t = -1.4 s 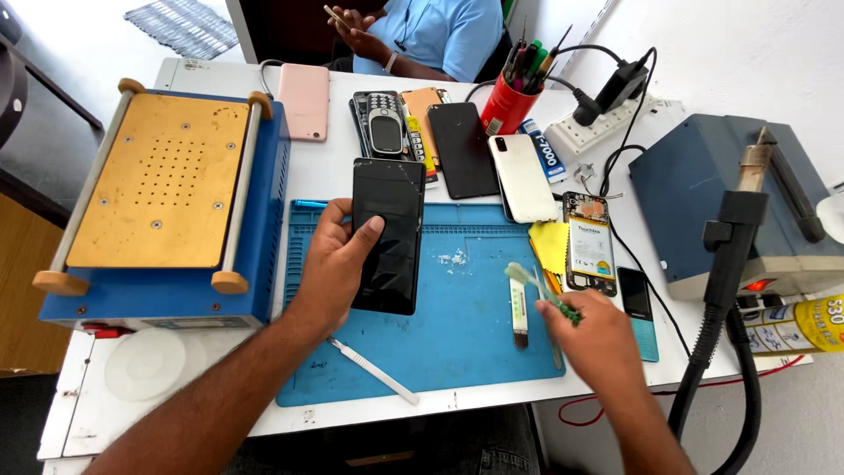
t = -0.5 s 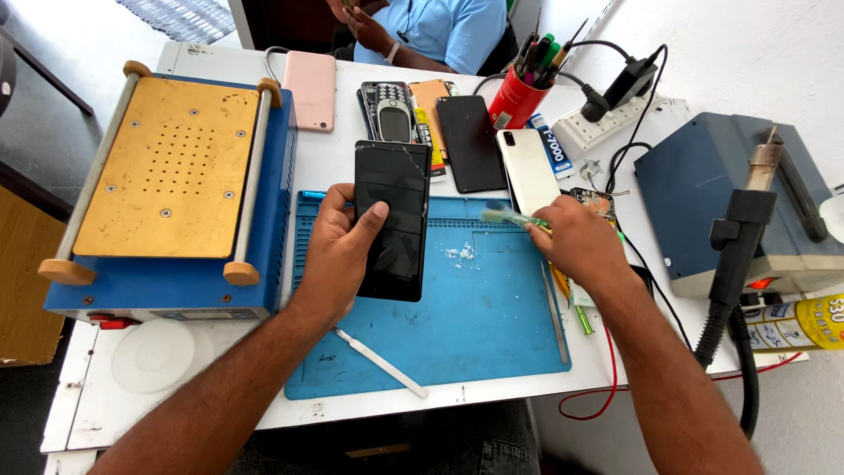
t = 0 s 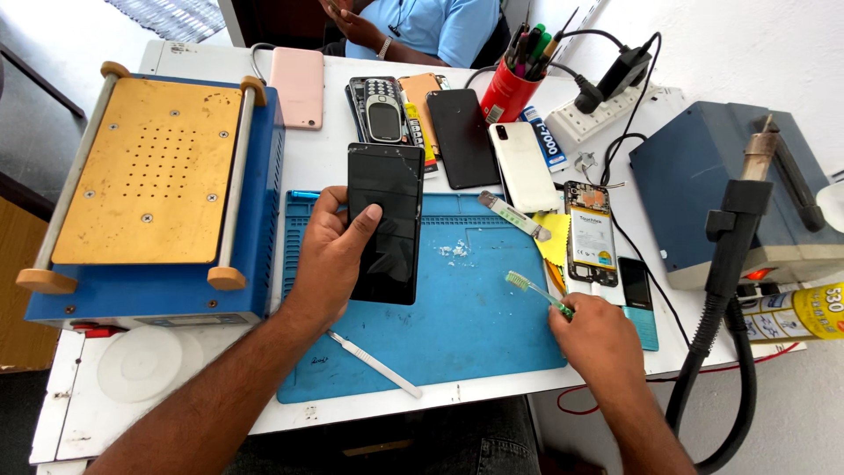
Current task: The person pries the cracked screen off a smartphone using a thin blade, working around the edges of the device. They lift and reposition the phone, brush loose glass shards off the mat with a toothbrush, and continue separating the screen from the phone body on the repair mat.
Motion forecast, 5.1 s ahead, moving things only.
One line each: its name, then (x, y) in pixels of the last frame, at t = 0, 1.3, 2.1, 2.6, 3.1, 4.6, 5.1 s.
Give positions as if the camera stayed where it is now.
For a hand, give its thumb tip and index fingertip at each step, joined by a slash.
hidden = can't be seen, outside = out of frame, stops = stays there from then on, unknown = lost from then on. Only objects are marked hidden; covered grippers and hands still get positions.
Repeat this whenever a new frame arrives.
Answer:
black smartphone with cracked screen: (384, 223) (385, 222) (395, 221) (397, 220) (404, 222) (406, 223) (408, 239)
green toothbrush: (554, 302) (581, 318) (543, 306) (552, 344) (539, 341) (571, 392) (548, 294)
left hand: (375, 209)/(370, 199) (375, 206)/(370, 198) (381, 208)/(377, 198) (385, 202)/(381, 195) (389, 206)/(384, 199) (385, 206)/(383, 198) (396, 217)/(392, 212)
right hand: (550, 310)/(561, 312) (585, 354)/(586, 326) (535, 321)/(548, 302) (538, 351)/(556, 323) (526, 348)/(545, 323) (557, 400)/(572, 376) (554, 311)/(548, 284)

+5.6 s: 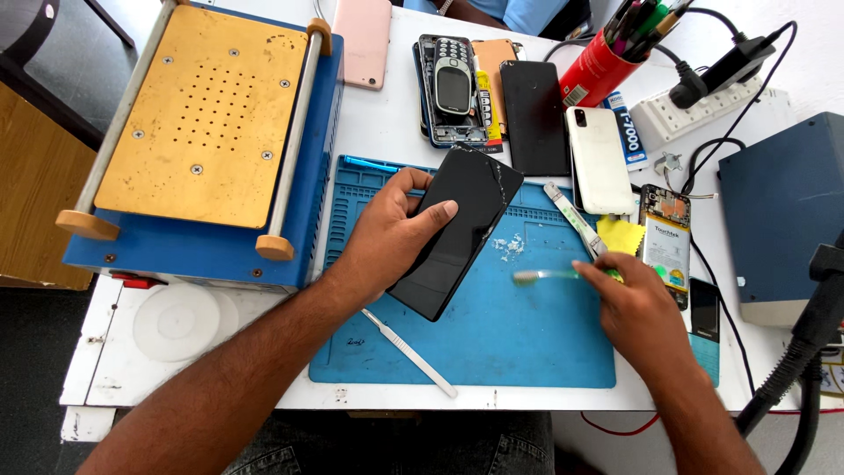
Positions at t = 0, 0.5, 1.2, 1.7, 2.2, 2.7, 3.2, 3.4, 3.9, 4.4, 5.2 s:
black smartphone with cracked screen: (455, 234) (450, 221) (456, 232) (457, 249) (451, 245) (450, 266) (436, 276) (433, 272) (456, 259) (458, 239) (418, 303)
green toothbrush: (587, 274) (569, 284) (589, 266) (596, 318) (553, 278) (583, 311) (591, 301) stops
silver scalpel: (410, 354) (410, 354) (410, 354) (410, 354) (410, 354) (410, 354) (410, 354) (410, 354) (410, 354) (418, 332) (565, 369)
left hand: (451, 204)/(440, 191) (444, 195)/(433, 184) (454, 202)/(443, 194) (466, 225)/(449, 208) (456, 214)/(438, 199) (458, 227)/(450, 219) (451, 237)/(444, 235) (449, 231)/(442, 230) (469, 226)/(463, 216) (446, 192)/(447, 182) (457, 281)/(450, 273)
right hand: (603, 290)/(576, 266) (587, 302)/(557, 276) (599, 278)/(575, 260) (614, 327)/(581, 308) (565, 295)/(536, 271) (601, 325)/(572, 296) (592, 252)/(596, 244) (587, 243)/(602, 242) (573, 262)/(582, 250) (424, 347)/(435, 342) (558, 373)/(558, 359)

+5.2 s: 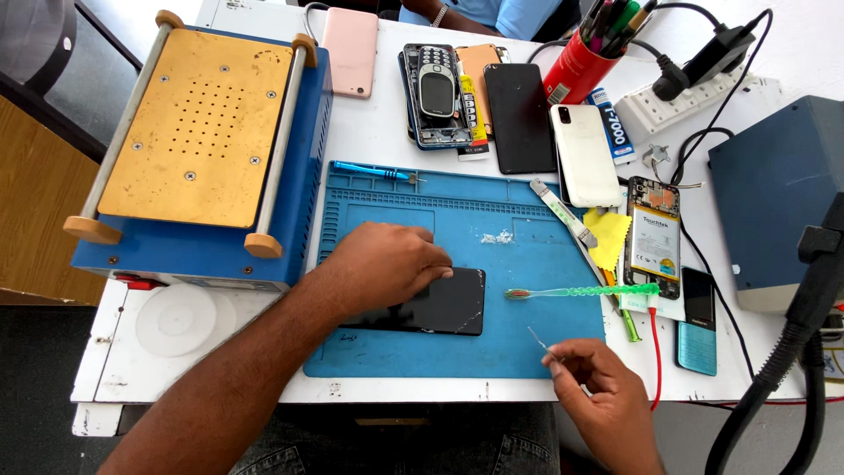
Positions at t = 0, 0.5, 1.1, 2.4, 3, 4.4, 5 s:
silver scalpel: (561, 363) (545, 346) (500, 334) (492, 335) (489, 337) (492, 336) (505, 337)
left hand: (448, 278)/(443, 271) (441, 261)/(458, 251) (414, 346)/(425, 297) (420, 340)/(432, 299) (409, 343)/(431, 300) stops
right hand: (555, 367)/(554, 353) (538, 351)/(528, 329) (513, 349)/(479, 327) (515, 351)/(476, 330) (510, 354)/(472, 330) (508, 351)/(473, 328) (518, 355)/(488, 328)

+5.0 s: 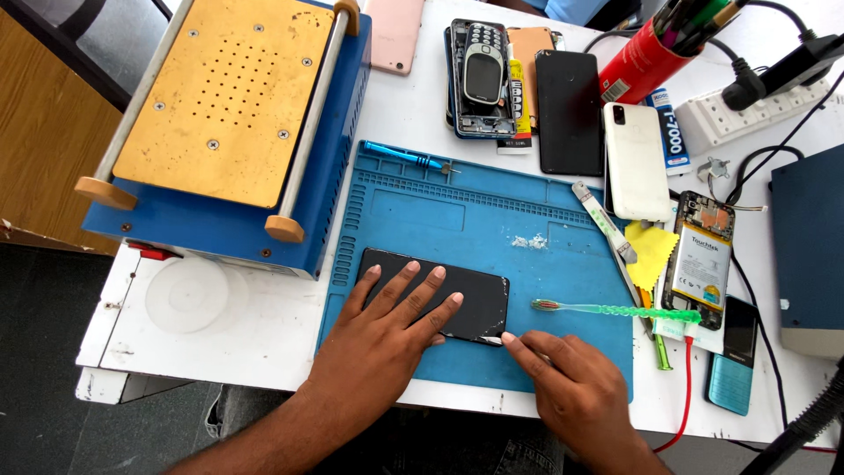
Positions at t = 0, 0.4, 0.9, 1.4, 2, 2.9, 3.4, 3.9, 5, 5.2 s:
silver scalpel: (527, 348) (526, 367) (507, 365) (519, 360) (515, 352) (522, 344) (518, 339) (500, 332) (523, 326) (575, 363)
left hand: (431, 343)/(454, 300) (450, 362)/(461, 300) (458, 352)/(453, 279) (461, 350)/(454, 251) (462, 354)/(453, 251) (461, 353)/(452, 251) (461, 352)/(453, 250) (460, 356)/(448, 252) (460, 355)/(452, 256) (455, 362)/(459, 265)
right hand: (538, 367)/(510, 336) (553, 402)/(503, 350) (529, 404)/(498, 352) (536, 398)/(512, 346) (535, 395)/(507, 345) (541, 386)/(517, 339) (543, 385)/(516, 337) (529, 378)/(497, 330) (544, 364)/(523, 318) (574, 367)/(561, 341)

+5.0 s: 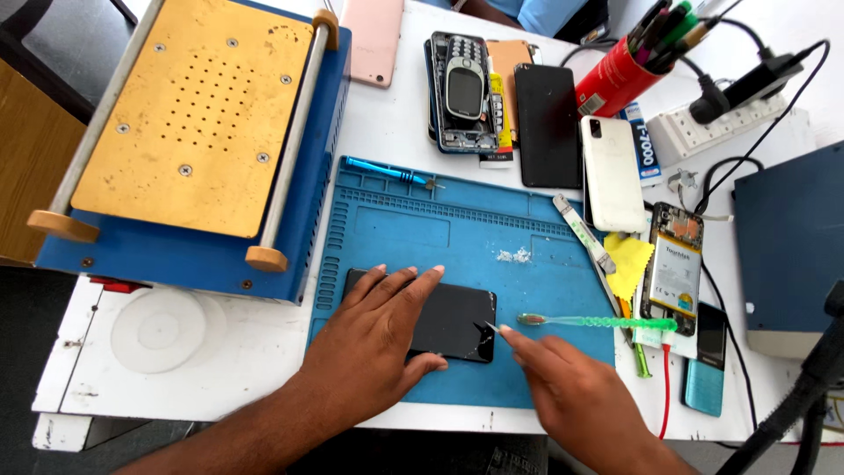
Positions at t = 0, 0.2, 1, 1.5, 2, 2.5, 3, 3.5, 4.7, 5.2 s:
black smartphone with cracked screen: (419, 315) (420, 319) (420, 327) (423, 331) (419, 329) (425, 341) (419, 314) stops
silver scalpel: (505, 334) (556, 368) (515, 331) (517, 337) (505, 334) (529, 355) (506, 363) (503, 362) (508, 361) (514, 359)
left hand: (445, 368)/(435, 269) (441, 374)/(442, 278) (445, 409)/(457, 292) (441, 407)/(448, 310) (437, 406)/(435, 324) (431, 410)/(469, 321) (414, 386)/(468, 317) (420, 405)/(466, 320) (423, 406)/(502, 266) (421, 405)/(500, 272)
right hand: (526, 372)/(505, 327) (555, 372)/(542, 347) (511, 334)/(507, 312) (511, 344)/(510, 337) (506, 334)/(499, 337) (532, 365)/(521, 343) (530, 401)/(505, 357) (538, 396)/(495, 356) (519, 380)/(494, 352) (528, 386)/(511, 352)

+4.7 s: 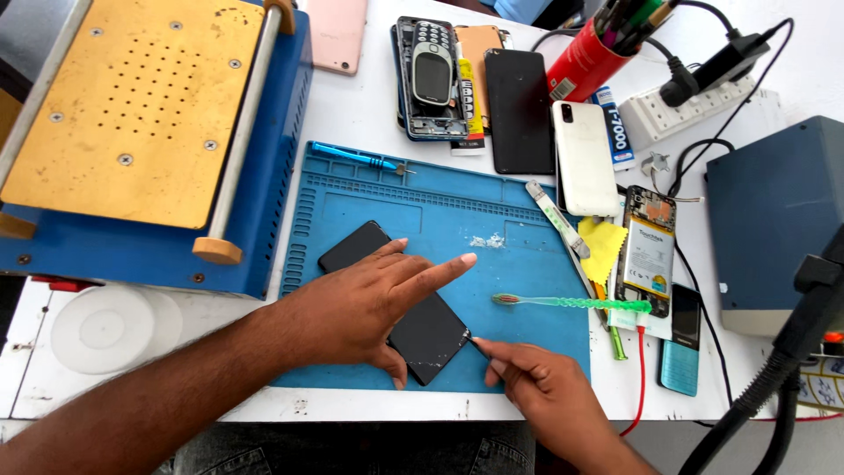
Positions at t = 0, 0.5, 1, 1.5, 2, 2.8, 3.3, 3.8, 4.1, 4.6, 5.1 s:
silver scalpel: (488, 348) (493, 346) (485, 342) (480, 343) (489, 339) (482, 342) (528, 269) (525, 249) (537, 276) (494, 350) (480, 352)
left hand: (400, 397)/(476, 253) (399, 396)/(475, 259) (399, 397)/(470, 252) (402, 401)/(467, 261) (404, 399)/(470, 263) (407, 391)/(467, 264) (402, 401)/(466, 281) (431, 333)/(442, 280) (414, 369)/(446, 295) (374, 404)/(442, 310) (373, 410)/(440, 315)
right hand: (499, 367)/(474, 341) (508, 373)/(489, 339) (522, 377)/(478, 339) (491, 375)/(470, 332) (490, 354)/(484, 328) (483, 350)/(485, 332) (520, 275)/(518, 271) (504, 259)/(515, 249) (520, 287)/(513, 261) (504, 363)/(482, 347) (491, 359)/(483, 353)

